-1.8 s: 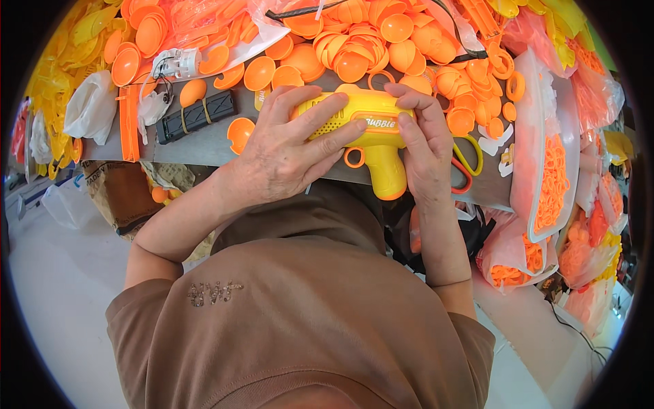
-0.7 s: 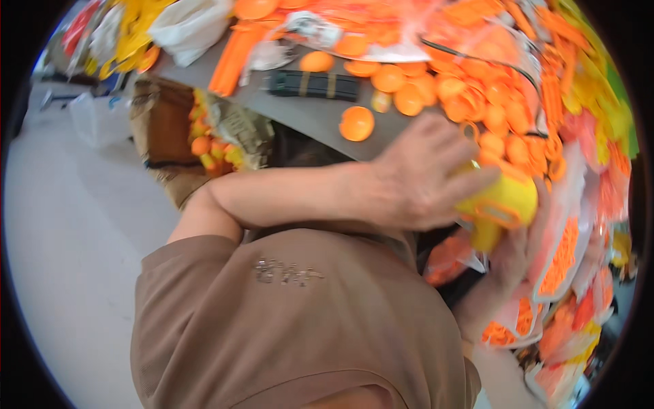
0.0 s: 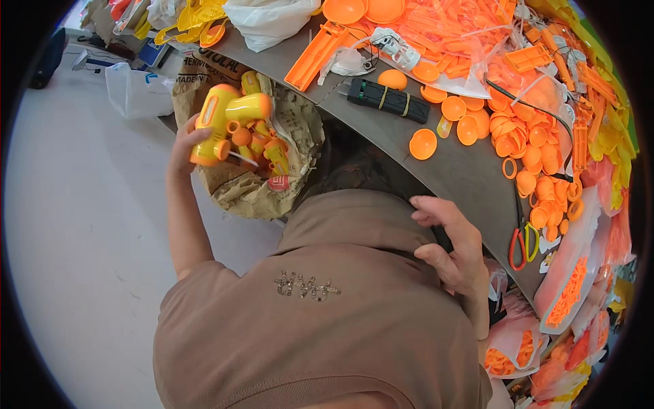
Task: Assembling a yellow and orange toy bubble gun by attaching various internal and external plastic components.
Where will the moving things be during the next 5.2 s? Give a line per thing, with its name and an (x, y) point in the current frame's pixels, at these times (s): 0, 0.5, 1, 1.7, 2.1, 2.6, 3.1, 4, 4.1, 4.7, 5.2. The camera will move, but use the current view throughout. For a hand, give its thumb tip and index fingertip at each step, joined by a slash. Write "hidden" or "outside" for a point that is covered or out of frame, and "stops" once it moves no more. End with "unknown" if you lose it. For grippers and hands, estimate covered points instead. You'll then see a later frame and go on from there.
orange dome cap: (423, 144) (423, 144) (423, 144) (423, 144) (423, 144) (423, 144) (419, 144) outside outside hidden hidden
left hand: (208, 129)/(217, 114) (284, 138)/(288, 145) (303, 176)/(298, 161) (265, 190)/(268, 183) (298, 180)/(299, 172) (295, 117)/(294, 114) (405, 169)/(424, 156) outside outside unknown
right hand: (413, 264)/(421, 200) (431, 250)/(434, 232) (391, 201)/(389, 198) (405, 189)/(401, 184) (417, 203)/(416, 196) (442, 225)/(445, 212) (440, 194)/(447, 174) (478, 160)/(485, 156) (477, 159)/(485, 155) (473, 159)/(478, 155) (467, 156)/(474, 152)

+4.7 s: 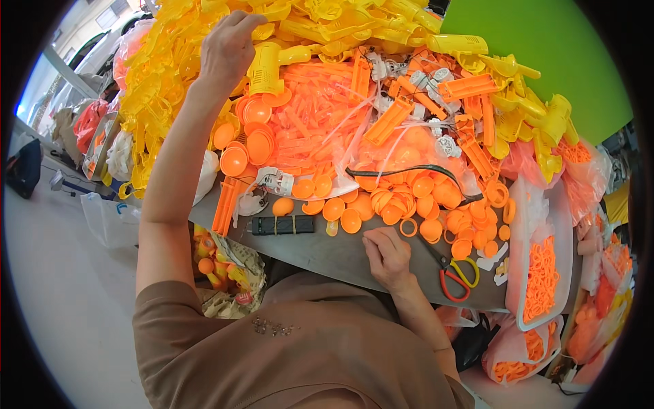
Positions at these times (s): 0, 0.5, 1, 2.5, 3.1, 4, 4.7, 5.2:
yellow gun half shell: (269, 65) (273, 59) (275, 64) (350, 69) (382, 251) (387, 244) (378, 240) (378, 240)
white bubble motor with wires and tube: (447, 146) (447, 146) (447, 146) (447, 146) (447, 146) (443, 142) (506, 121) (532, 132)
orange battery holder: (474, 151) (474, 151) (474, 151) (474, 151) (474, 151) hidden (455, 173) (471, 178)
left hand: (244, 34)/(263, 19) (246, 73)/(264, 55) (259, 89)/(268, 67) (303, 36)/(320, 21) (393, 238)/(411, 232) (372, 273)/(381, 245) (386, 201)/(390, 178) (424, 131)/(425, 116)
right hand: (367, 239)/(368, 235) (362, 239)/(364, 235) (363, 238)/(365, 236) (374, 242)/(375, 238) (394, 270)/(403, 256) (444, 153)/(446, 131) (522, 106)/(508, 99) (546, 112)/(535, 107)

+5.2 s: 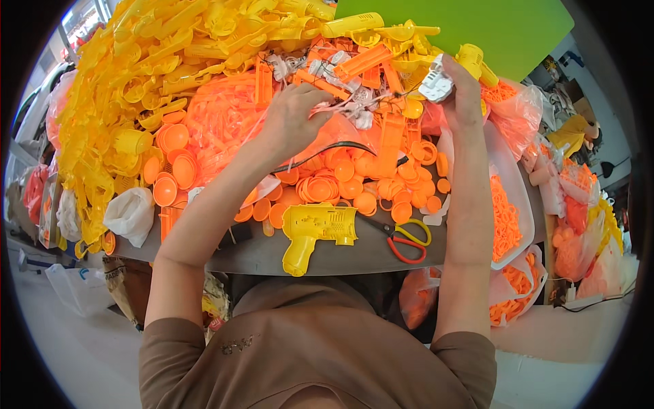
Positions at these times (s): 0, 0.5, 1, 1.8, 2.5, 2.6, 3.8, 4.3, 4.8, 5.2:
white bubble motor with wires and tube: (436, 81) (443, 85) (417, 109) (473, 63) (442, 54) (436, 54) (333, 39) (333, 114) (333, 173) (332, 208)
orange battery holder: (389, 143) (404, 153) (397, 138) (420, 131) (352, 173) (348, 168) hidden (360, 130) (328, 152) (306, 168)
white bubble motor with wires and tube: (359, 107) (362, 106) (364, 106) (363, 128) stops
left hand: (328, 112)/(326, 98) (376, 129)/(376, 113) (368, 70)/(368, 69) (380, 50)/(378, 38) (391, 50)/(438, 50) (389, 50)/(436, 48) (359, 43)/(342, 30) (352, 40)/(347, 34) (368, 12)/(356, 18) (330, 219)/(334, 193)
right hand: (447, 59)/(437, 59) (455, 63)/(446, 64) (420, 94)/(413, 88) (486, 46)/(471, 42) (507, 22)/outside (499, 12)/outside (386, 106)/(378, 85) (393, 36)/(388, 32) (413, 24)/(403, 15) (344, 223)/(345, 210)

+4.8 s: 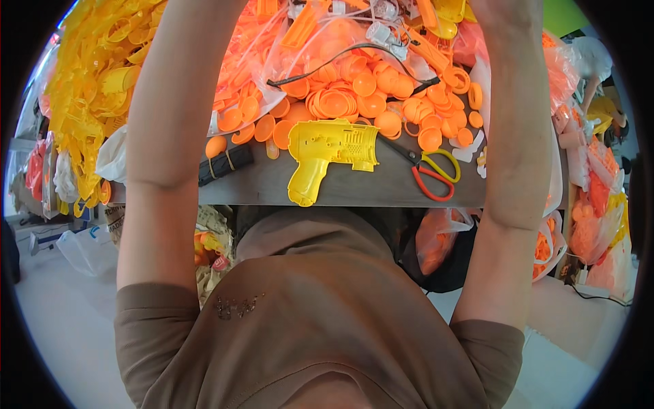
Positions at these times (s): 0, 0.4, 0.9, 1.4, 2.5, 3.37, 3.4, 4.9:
yellow gun half shell: (327, 147) (327, 147) (327, 147) (333, 164) (334, 165) (317, 142) stops
white bubble motor with wires and tube: (354, 73) (352, 117) (346, 114) (353, 125) (360, 133) (368, 125) (367, 125) (354, 139)
orange battery holder: (345, 57) (318, 77) (318, 77) (318, 77) (318, 77) (318, 77) (318, 77) (291, 149)
left hand: outside (347, 135)/(352, 105) (347, 134)/(340, 111) (351, 145)/(342, 121) (349, 149)/(348, 121) (356, 232)/(372, 212) (353, 236)/(371, 220) (308, 164)/(307, 123)

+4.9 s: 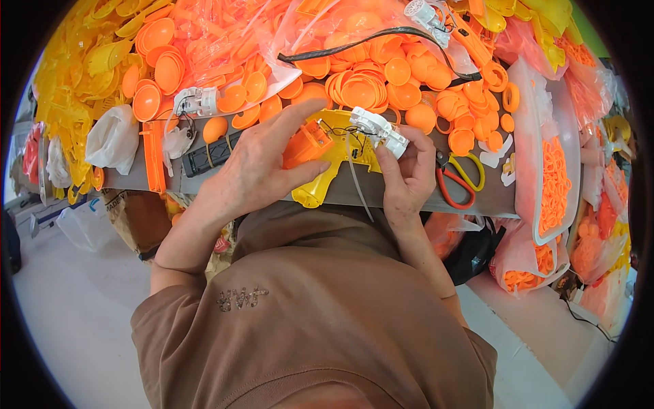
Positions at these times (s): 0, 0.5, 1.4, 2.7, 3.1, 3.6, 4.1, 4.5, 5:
yellow gun half shell: (335, 148) (335, 148) (335, 148) (335, 148) (335, 148) (335, 148) (335, 148) (361, 164) (384, 155)
white bubble motor with wires and tube: (378, 132) (378, 133) (385, 134) (376, 138) (372, 132) (374, 127) (386, 157) (374, 141) (372, 136)
orange battery holder: (305, 145) (306, 146) (336, 130) (313, 195) (313, 195) (313, 195) (313, 195) (313, 195) (321, 184)
left hand: (323, 162)/(326, 113) (321, 156)/(324, 125) (344, 141)/(336, 117) (351, 134)/(350, 119) (348, 142)/(341, 139) (348, 145)/(356, 132) (360, 151)/(385, 129) (343, 144)/(376, 111) (348, 147)/(371, 111)
right hand: (380, 152)/(400, 129) (380, 153)/(401, 131) (389, 154)/(407, 132) (373, 142)/(372, 119) (374, 133)/(371, 114) (370, 129)/(369, 111) (368, 146)/(382, 102) (382, 186)/(393, 129) (381, 177)/(398, 106)

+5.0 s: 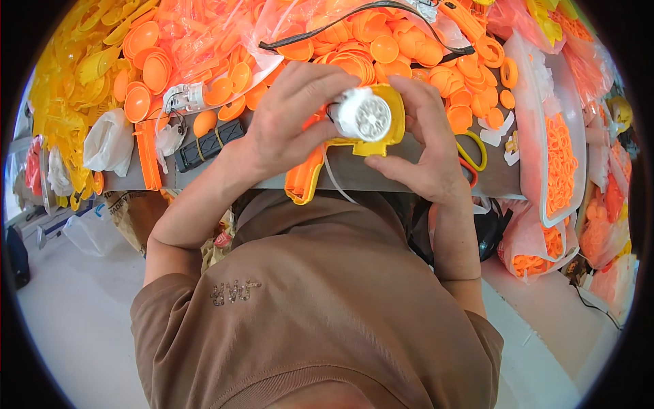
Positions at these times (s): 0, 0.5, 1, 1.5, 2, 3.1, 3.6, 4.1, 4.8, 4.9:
yellow gun half shell: (370, 131) (354, 122) (347, 120) (342, 130) hidden (369, 150) (349, 127) (350, 119) (339, 115) (339, 115)
white bubble motor with wires and tube: (360, 115) (339, 95) (334, 91) (337, 97) (341, 96) (387, 129) (378, 106) stops
orange battery holder: (305, 166) (301, 160) (300, 167) (300, 173) hidden (311, 189) (322, 157) (325, 153) (325, 137) (325, 137)
left hand: (337, 128)/(355, 89) (328, 122)/(335, 69) (323, 120)/(331, 71) (324, 127)/(333, 77) (332, 131)/(333, 78) (365, 142)/(384, 112) (331, 152)/(346, 120) (336, 149)/(349, 106) (336, 236)/(348, 214) (344, 226)/(354, 200)
right hand: (374, 158)/(386, 82) (357, 142)/(379, 65) (352, 140)/(374, 65) (350, 149)/(376, 70) unknown

